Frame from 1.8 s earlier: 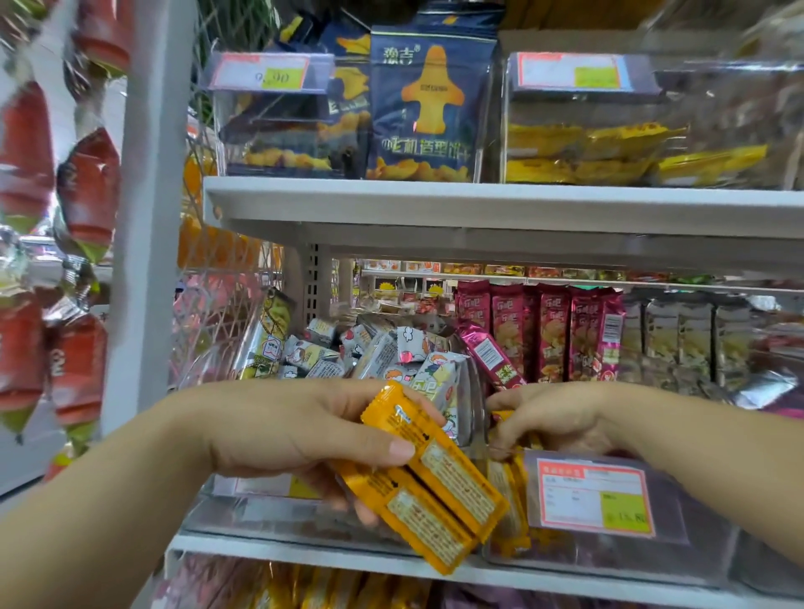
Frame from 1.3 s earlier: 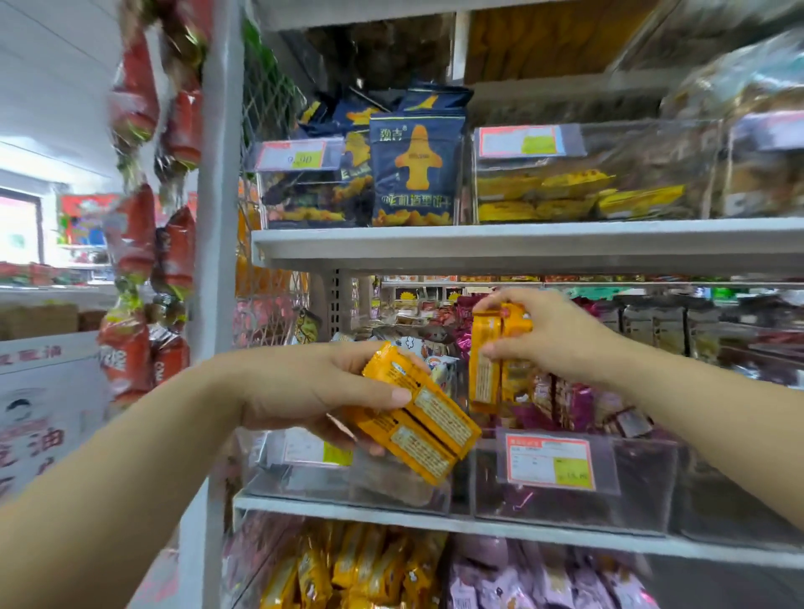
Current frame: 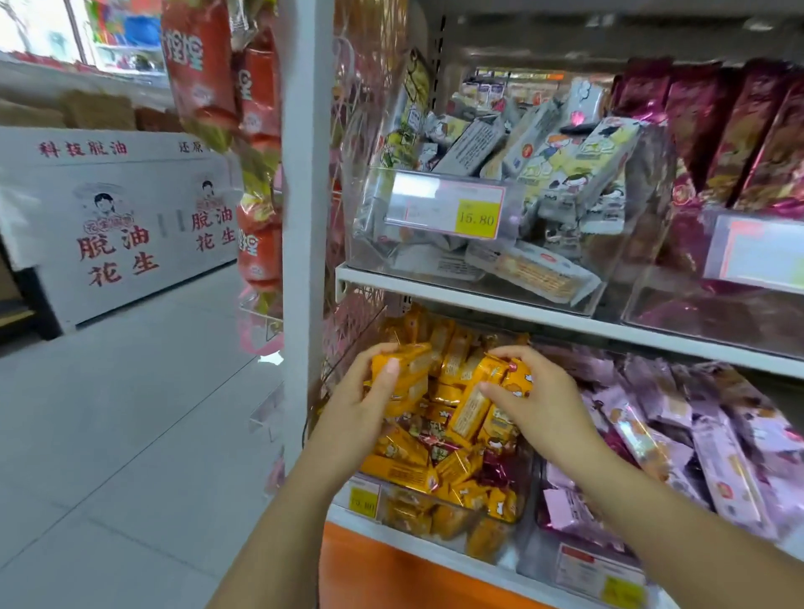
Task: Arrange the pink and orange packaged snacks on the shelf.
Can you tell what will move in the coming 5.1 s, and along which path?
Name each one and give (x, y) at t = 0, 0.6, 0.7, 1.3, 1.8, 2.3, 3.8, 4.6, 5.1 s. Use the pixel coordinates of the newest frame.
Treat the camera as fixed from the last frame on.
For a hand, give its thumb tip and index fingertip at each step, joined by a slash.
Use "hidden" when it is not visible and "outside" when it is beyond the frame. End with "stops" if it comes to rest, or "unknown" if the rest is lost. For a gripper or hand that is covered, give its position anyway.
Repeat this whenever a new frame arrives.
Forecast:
pair of orange snack packs: (402, 377) (358, 371) (346, 377) (291, 387) (321, 387) (321, 392) (259, 440) (315, 420) (398, 412)
bunch of orange snack packs: (489, 402) (489, 384) (503, 403) (503, 403) (503, 403) (503, 403) (503, 403) hidden hidden
small orange snack pack: hidden hidden (426, 408) (365, 416) (434, 351) (432, 357) (462, 344) stops
pair of shiny pink snack packs: (484, 467) (484, 467) (484, 467) (484, 467) (484, 467) (484, 467) (369, 426) (413, 392) (465, 384)
left hand: (396, 356)/(404, 338) (347, 358)/(364, 341) (335, 363)/(353, 344) (268, 358)/(300, 345) (305, 355)/(326, 344) (309, 364)/(328, 347) (258, 397)/(281, 404) (316, 385)/(332, 389) (422, 398)/(399, 377)
right hand: (480, 379)/(487, 349) (437, 411)/(432, 393) (408, 410)/(399, 387) (341, 428)/(347, 392) (424, 373)/(434, 338) (444, 376)/(417, 352) (343, 446)/(355, 410) (379, 384)/(387, 329) (462, 372)/(473, 323)

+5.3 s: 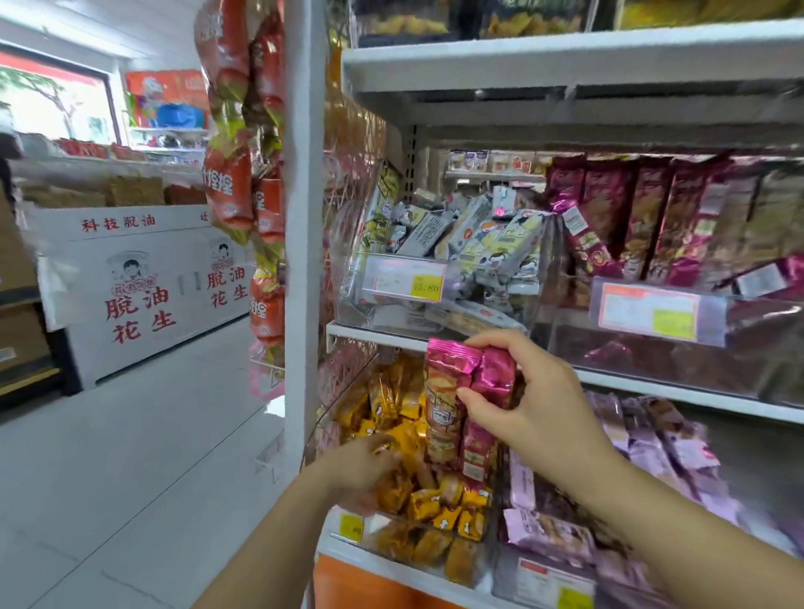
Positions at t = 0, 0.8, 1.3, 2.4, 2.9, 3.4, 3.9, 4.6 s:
pair of shiny pink snack packs: (467, 408) outside (769, 229) hidden hidden hidden hidden hidden
left hand: (403, 446)/(391, 432) (706, 211)/(761, 123) (690, 242)/(722, 165) (308, 449)/(320, 424) (298, 464)/(309, 467) (295, 463)/(306, 464) (305, 461)/(307, 464) (309, 465)/(306, 464)
right hand: (452, 394)/(460, 351) outside (728, 244)/(759, 158) (414, 462)/(403, 446) (332, 476)/(329, 465) (321, 486)/(324, 479) (329, 487)/(333, 480) (323, 474)/(322, 467)

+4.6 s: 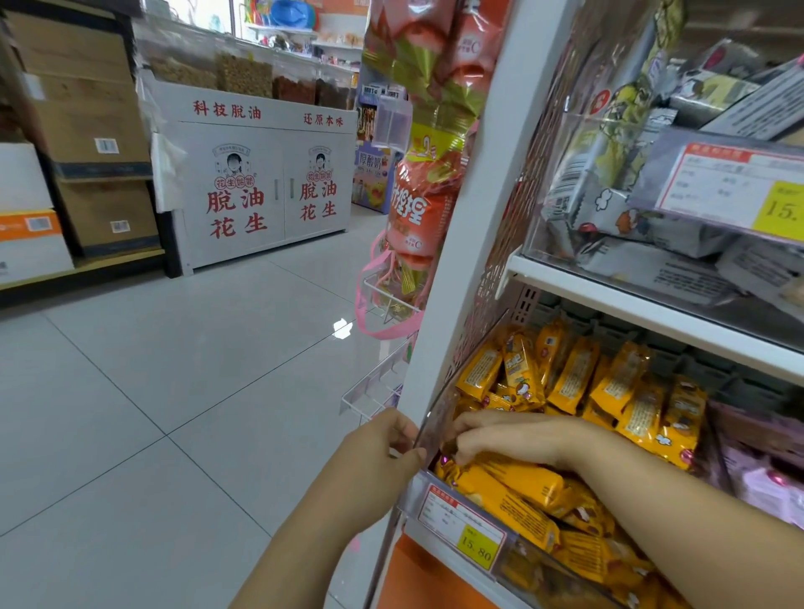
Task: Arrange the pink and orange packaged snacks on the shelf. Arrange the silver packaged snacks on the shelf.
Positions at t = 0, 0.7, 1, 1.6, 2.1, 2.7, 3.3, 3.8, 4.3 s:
shiny pink snack pack: (443, 465) (449, 445) (450, 447) (476, 397) (635, 397) hidden hidden outside outside
left hand: (424, 439)/(420, 437) (450, 448)/(435, 452) (450, 459)/(453, 435) (473, 415)/(471, 385) (603, 399)/(634, 332) unknown
right hand: (443, 458)/(434, 442) (460, 462)/(438, 417) (446, 455)/(435, 424) (479, 390)/(465, 362) (678, 389)/(641, 315) unknown

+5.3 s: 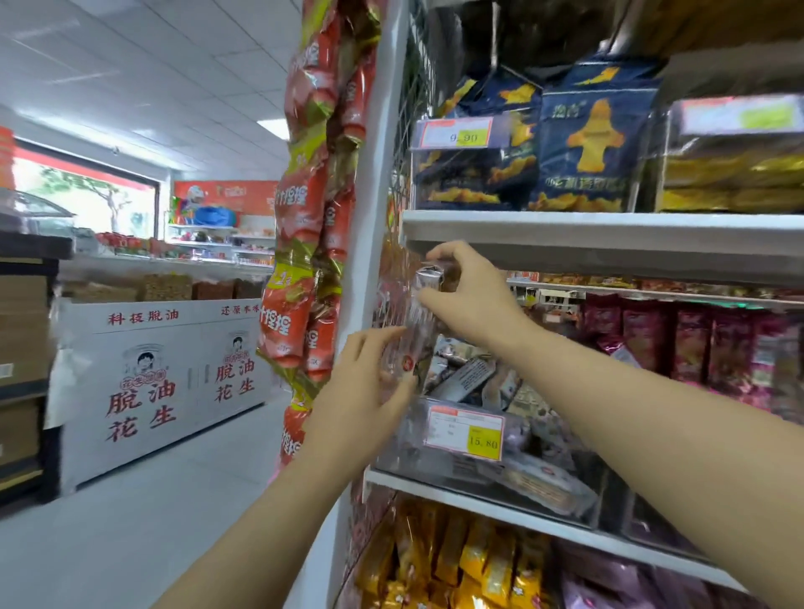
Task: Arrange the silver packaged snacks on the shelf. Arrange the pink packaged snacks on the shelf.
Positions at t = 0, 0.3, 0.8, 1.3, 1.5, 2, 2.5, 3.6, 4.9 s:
long silver snack pack: (418, 320) (495, 261) outside outside outside outside outside stops
left hand: (415, 372)/(410, 323) (488, 325)/(476, 251) outside outside outside outside outside outside (753, 482)/(766, 414)
right hand: (416, 283)/(425, 247) (529, 218)/(555, 180) outside outside outside outside outside outside outside

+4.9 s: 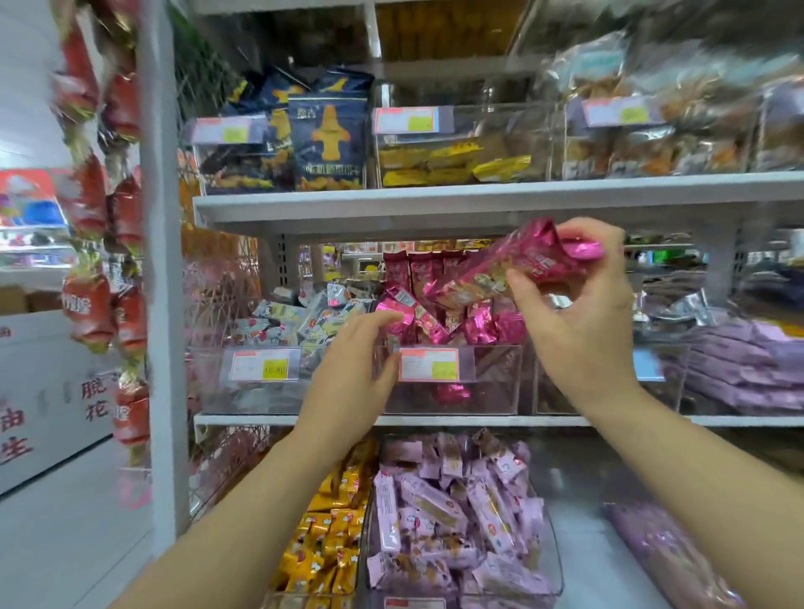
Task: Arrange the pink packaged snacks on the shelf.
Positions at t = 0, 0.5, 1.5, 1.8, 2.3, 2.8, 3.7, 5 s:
shiny pink snack pack: (509, 267) (451, 376) hidden hidden hidden hidden hidden hidden
shiny pink snack pack: hidden hidden (414, 573) (414, 573) (414, 573) (387, 519) (466, 313) (437, 324)
pale pink snack pack: hidden hidden hidden hidden hidden (432, 495) (483, 549) (477, 548)
left hand: (397, 349)/(402, 309) (393, 393)/(399, 354) (400, 527)/(394, 520) (396, 571)/(385, 539) (396, 596)/(378, 552) (386, 494)/(379, 476) (375, 279)/(375, 269) (379, 497)/(392, 476)
right hand: (507, 274)/(552, 234) (478, 366)/(462, 340) (422, 509)/(417, 462) (441, 514)/(437, 478) (445, 518)/(440, 478) (439, 523)/(431, 482) (517, 342)/(520, 325) (465, 521)/(456, 517)

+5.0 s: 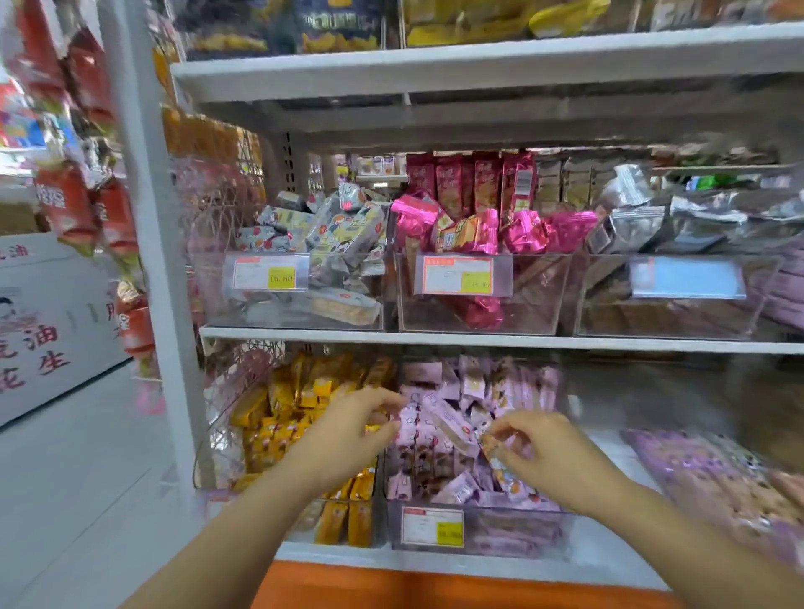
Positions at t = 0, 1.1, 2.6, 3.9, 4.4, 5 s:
pale pink snack pack: (507, 471) (514, 433) (509, 432) (534, 387) (499, 371) (502, 375)
left hand: (399, 416)/(412, 396) (401, 429)/(404, 419) (419, 439)/(427, 421) (439, 444)/(430, 415) (441, 429)/(434, 404) (443, 442)/(429, 416)
right hand: (489, 443)/(480, 439) (514, 436)/(518, 438) (522, 401)/(515, 385) (521, 390)/(541, 377) (482, 382)/(499, 360) (535, 397)/(531, 387)

